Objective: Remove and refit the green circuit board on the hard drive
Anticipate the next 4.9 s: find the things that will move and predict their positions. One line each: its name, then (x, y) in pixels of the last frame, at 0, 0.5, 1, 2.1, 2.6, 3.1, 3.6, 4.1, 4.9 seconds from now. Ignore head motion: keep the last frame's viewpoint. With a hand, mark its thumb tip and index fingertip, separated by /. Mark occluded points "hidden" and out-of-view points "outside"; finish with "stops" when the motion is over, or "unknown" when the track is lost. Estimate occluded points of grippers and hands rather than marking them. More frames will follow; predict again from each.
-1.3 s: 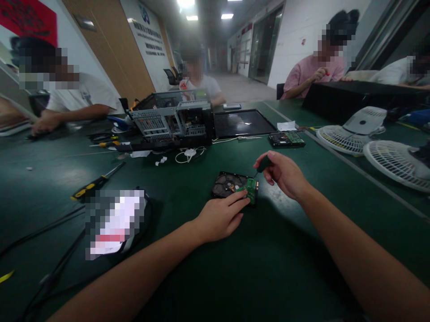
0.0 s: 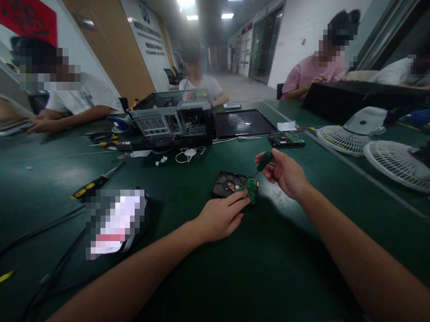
dark green-handled screwdriver: (263, 163) (262, 164) (262, 167) (264, 160) (275, 153) (294, 159) (306, 162) (308, 160) (301, 158)
right hand: (272, 149)/(259, 157) (268, 151)/(257, 155) (265, 155)/(264, 163) (258, 161)/(260, 154) (267, 154)/(273, 148) unknown

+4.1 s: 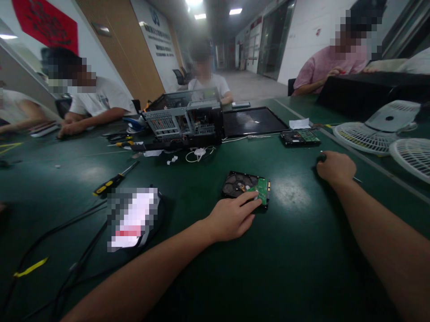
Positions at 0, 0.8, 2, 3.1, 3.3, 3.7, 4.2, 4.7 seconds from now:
dark green-handled screwdriver: (323, 159) (316, 157) (297, 171) (301, 170) (300, 170) (279, 182) (275, 188) (280, 184)
right hand: (320, 161)/(321, 155) (316, 158)/(314, 153) (298, 172)/(297, 174) (296, 171)/(296, 171) (291, 171)/(294, 173) (269, 187)/(268, 186) (265, 192)/(262, 192) (269, 188)/(265, 187)

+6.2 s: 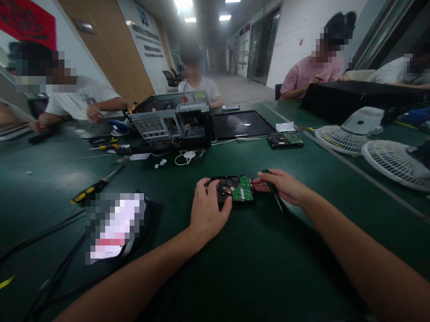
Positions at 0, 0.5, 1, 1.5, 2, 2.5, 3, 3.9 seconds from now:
dark green-handled screwdriver: (273, 188) (273, 174) (264, 174) stops
left hand: (228, 197)/(219, 181) (238, 212)/(245, 198) stops
right hand: (257, 175)/(258, 176) (268, 159)/(266, 168) (262, 164)/(261, 167) (261, 164)/(261, 166) (261, 165)/(261, 167) (260, 165)/(259, 166) (271, 159)/(256, 168) (271, 158)/(256, 169)

